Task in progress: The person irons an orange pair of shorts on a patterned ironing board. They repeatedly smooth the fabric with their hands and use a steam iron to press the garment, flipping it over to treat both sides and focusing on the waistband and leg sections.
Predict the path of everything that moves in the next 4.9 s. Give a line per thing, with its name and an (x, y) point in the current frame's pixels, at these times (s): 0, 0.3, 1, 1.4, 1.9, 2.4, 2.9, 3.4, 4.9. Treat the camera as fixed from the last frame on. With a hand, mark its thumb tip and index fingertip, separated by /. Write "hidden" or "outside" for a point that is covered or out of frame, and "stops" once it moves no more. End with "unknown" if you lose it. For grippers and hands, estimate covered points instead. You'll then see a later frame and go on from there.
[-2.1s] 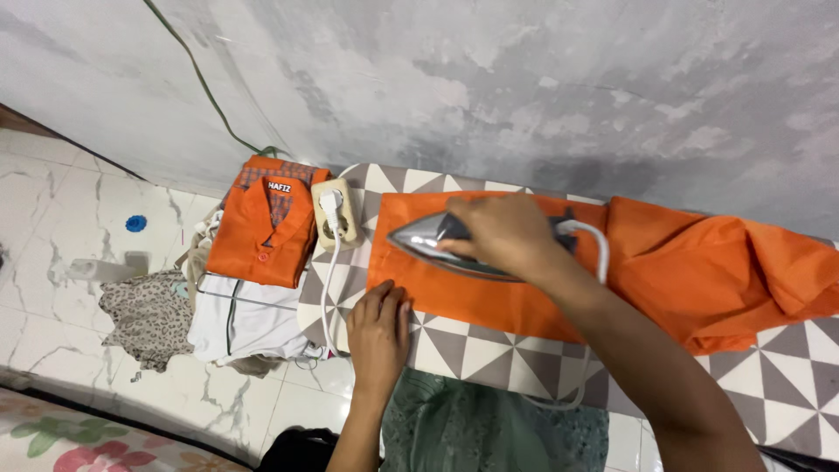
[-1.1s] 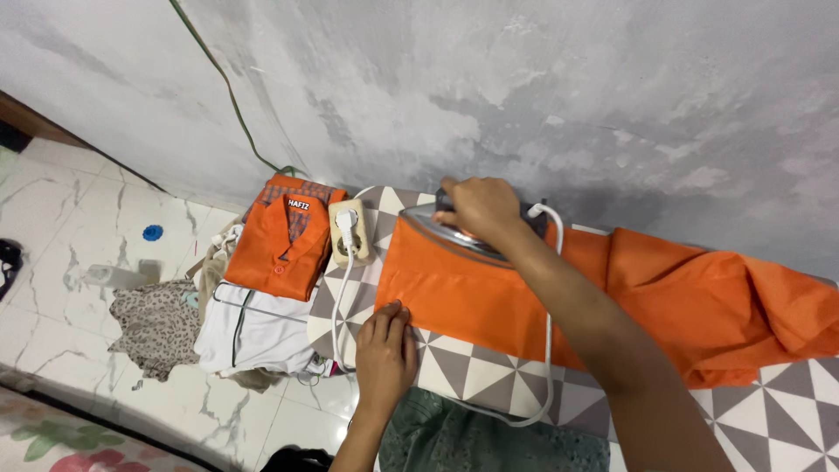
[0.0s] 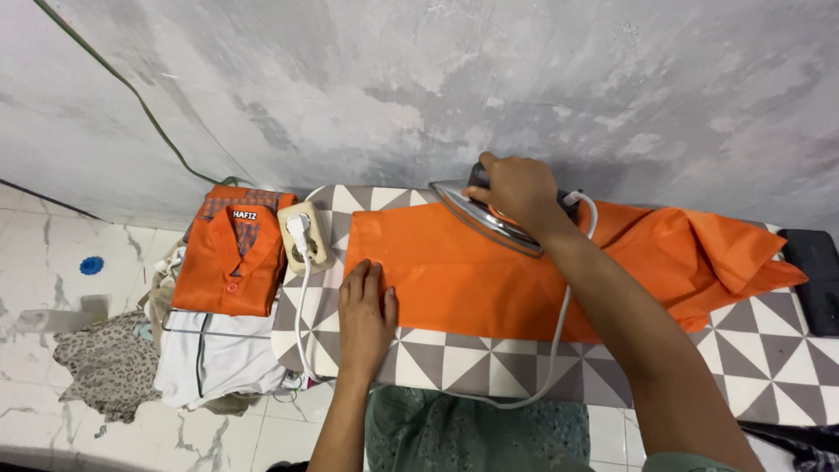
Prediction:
steam iron: (501, 212) (498, 237) (532, 340) (704, 388) outside (838, 394) stops
orange shorts: (564, 273) (570, 275) (554, 275) (559, 285) (556, 281) (548, 283) (575, 302) (718, 221) (495, 260)
left hand: (389, 290)/(376, 265) (387, 292)/(377, 267) (376, 295)/(375, 271) (415, 284)/(402, 249) (614, 243)/(599, 193) (608, 243)/(608, 224) (676, 257)/(705, 275) (708, 154)/(703, 46) (439, 357)/(428, 293)
right hand: (465, 196)/(492, 172) (467, 239)/(484, 211) (501, 375)/(504, 333) (750, 397)/(745, 378) outside outside (599, 415)/(616, 389) (627, 228)/(746, 224) (693, 311)/(693, 299)

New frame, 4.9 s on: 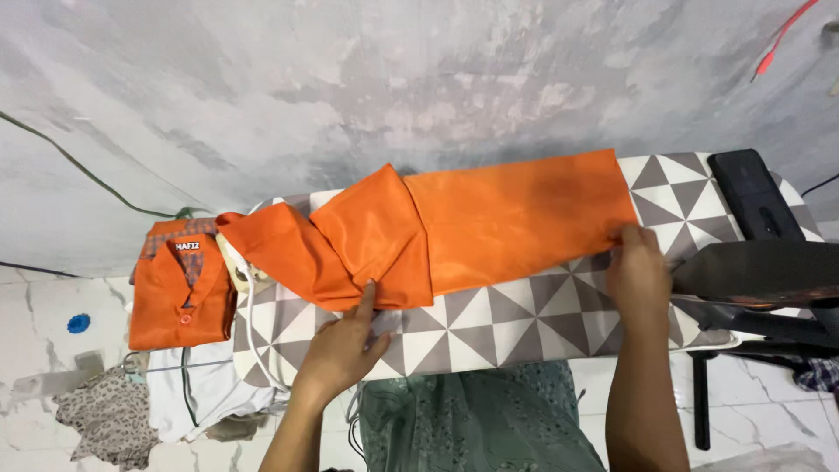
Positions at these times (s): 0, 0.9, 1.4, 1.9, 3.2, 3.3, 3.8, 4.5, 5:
steam iron: (754, 286) (777, 306) (695, 252) (467, 254) (460, 261) (447, 265) (424, 283) (554, 268) (518, 252)
left hand: (388, 337)/(369, 279) (384, 301)/(387, 292) (391, 272)/(385, 269) (364, 242)/(362, 249) (308, 301)/(319, 280) (311, 300)/(319, 281) (302, 297)/(308, 285) (315, 287)/(317, 267) (370, 273)/(348, 233)
right hand: (621, 243)/(619, 231) (836, 394)/(833, 368) (726, 274)/(745, 276) (430, 271)/(446, 244) (407, 284)/(430, 257) (394, 290)/(421, 263) (382, 308)/(402, 279) (527, 264)/(554, 248) (480, 262)/(502, 240)

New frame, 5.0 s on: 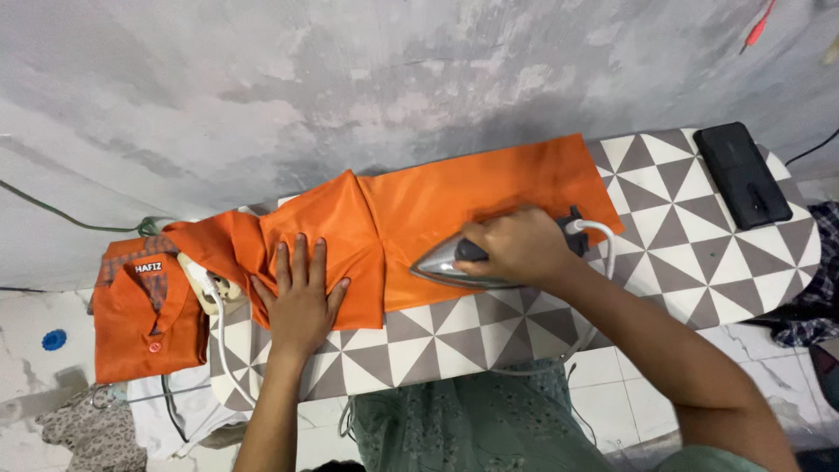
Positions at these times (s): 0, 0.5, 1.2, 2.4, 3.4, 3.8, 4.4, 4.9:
steam iron: (496, 252) (624, 248) (797, 240) (805, 267) stops
orange shorts: (393, 236) (391, 239) (399, 231) (441, 233) (401, 251) (409, 248) stops
left hand: (346, 281)/(319, 241) (348, 283)/(319, 242) (292, 279)/(264, 257) (339, 272)/(310, 245) (285, 336)/(263, 300) (288, 335)/(261, 301) (288, 329)/(259, 303) (284, 336)/(237, 318)
right hand: (457, 264)/(479, 238) (575, 256)/(604, 232) outside/(822, 257) (587, 309)/(589, 286) (576, 196)/(580, 178) (542, 216)/(550, 182) (581, 186)/(586, 169) (575, 220)/(595, 212)

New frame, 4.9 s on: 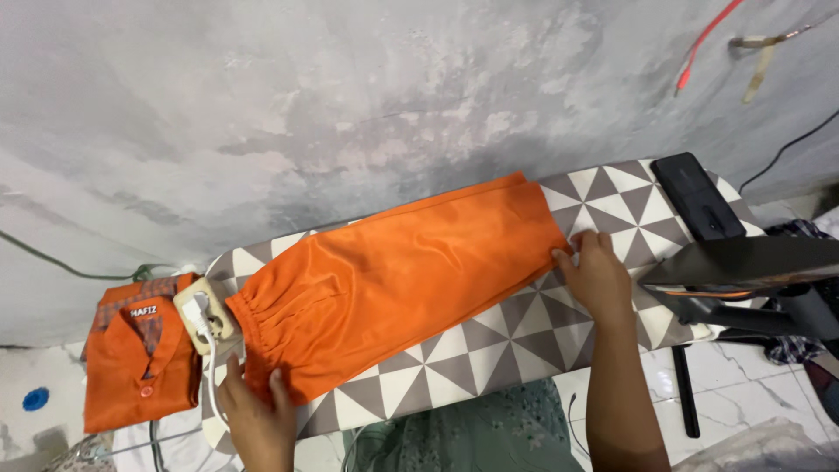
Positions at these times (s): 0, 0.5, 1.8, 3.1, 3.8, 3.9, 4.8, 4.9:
steam iron: (745, 281) (745, 281) (745, 281) (437, 312) (545, 281) (563, 275) (405, 308) (404, 308)
left hand: (279, 373)/(234, 356) (257, 384)/(237, 380) (300, 389)/(278, 364) (355, 378)/(353, 321) (349, 382)/(353, 321) (349, 382)/(353, 321) (321, 353)/(320, 324) (321, 355)/(318, 323)
right hand: (553, 252)/(571, 244) (565, 243)/(575, 244) (620, 279)/(626, 267) (410, 358)/(418, 320) (515, 307)/(537, 287) (532, 295)/(558, 279) (384, 358)/(386, 317) (379, 357)/(390, 317)

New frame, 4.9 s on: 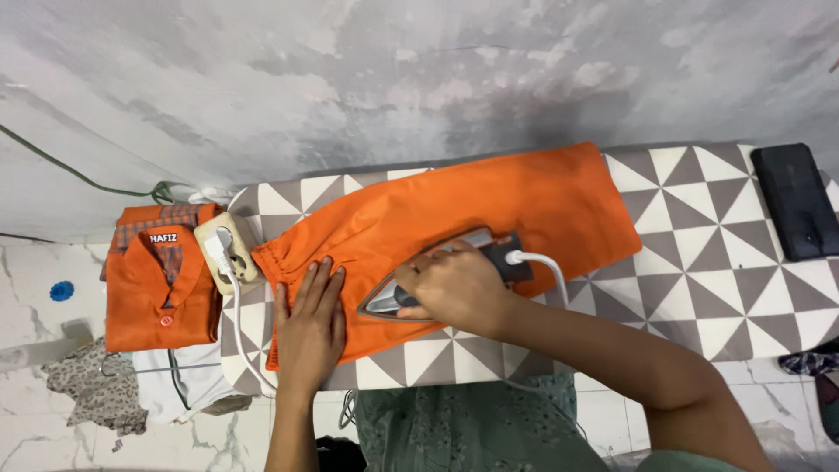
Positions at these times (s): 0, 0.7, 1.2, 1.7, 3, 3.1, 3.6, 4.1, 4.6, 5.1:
steam iron: (443, 278) (498, 260) (601, 253) (618, 241) (614, 184) (613, 183) (506, 193) (492, 187) (585, 183) (684, 218)
orange shorts: (448, 229) (448, 234) (436, 247) (430, 250) (439, 250) (440, 251) (441, 253) (443, 250) (437, 248) (445, 247)
left hand: (339, 305)/(339, 272) (337, 304)/(337, 271) (336, 303)/(336, 270) (361, 269)/(350, 230) (365, 252)/(333, 213) (365, 252)/(332, 212) (365, 252)/(332, 212) (367, 252)/(333, 214) (365, 251)/(333, 213) (405, 243)/(375, 201)
right hand: (403, 320)/(419, 280) (459, 299)/(477, 262) (559, 254)/(585, 216) (576, 231)/(620, 209) (576, 152)/(618, 144) (572, 163)/(611, 146) (469, 199)/(493, 166) (448, 172)/(477, 149) (548, 150)/(588, 139) (673, 166)/(720, 170)

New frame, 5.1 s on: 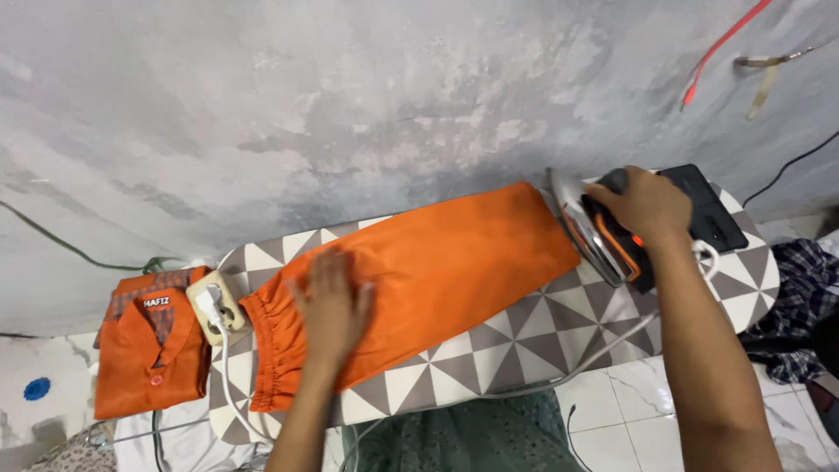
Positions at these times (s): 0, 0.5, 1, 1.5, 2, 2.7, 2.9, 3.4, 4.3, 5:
steam iron: (606, 229) (698, 261) (778, 280) (486, 257) (447, 253) (521, 248) (536, 250) (496, 245) (450, 244) (470, 268)
orange shorts: (409, 283) (405, 285) (514, 300) (501, 307) (506, 306) (500, 305) (499, 305) (500, 303) (502, 301) (505, 308)
left hand: (372, 284)/(342, 250) (560, 261)/(556, 258) (637, 405)/(650, 373) (367, 256)/(348, 253) (362, 251)/(348, 254) (354, 250)/(342, 256) (353, 246)/(343, 253) (351, 243)/(341, 253) (348, 249)/(334, 253) (356, 287)/(348, 294)
right hand: (585, 188)/(624, 186) (701, 224)/(744, 239) (789, 254)/(828, 270) (456, 264)/(475, 230) (410, 260)/(430, 230) (483, 235)/(512, 213) (503, 246)/(528, 220) (462, 248)/(485, 222) (411, 238)/(435, 216) (434, 270)/(469, 243)

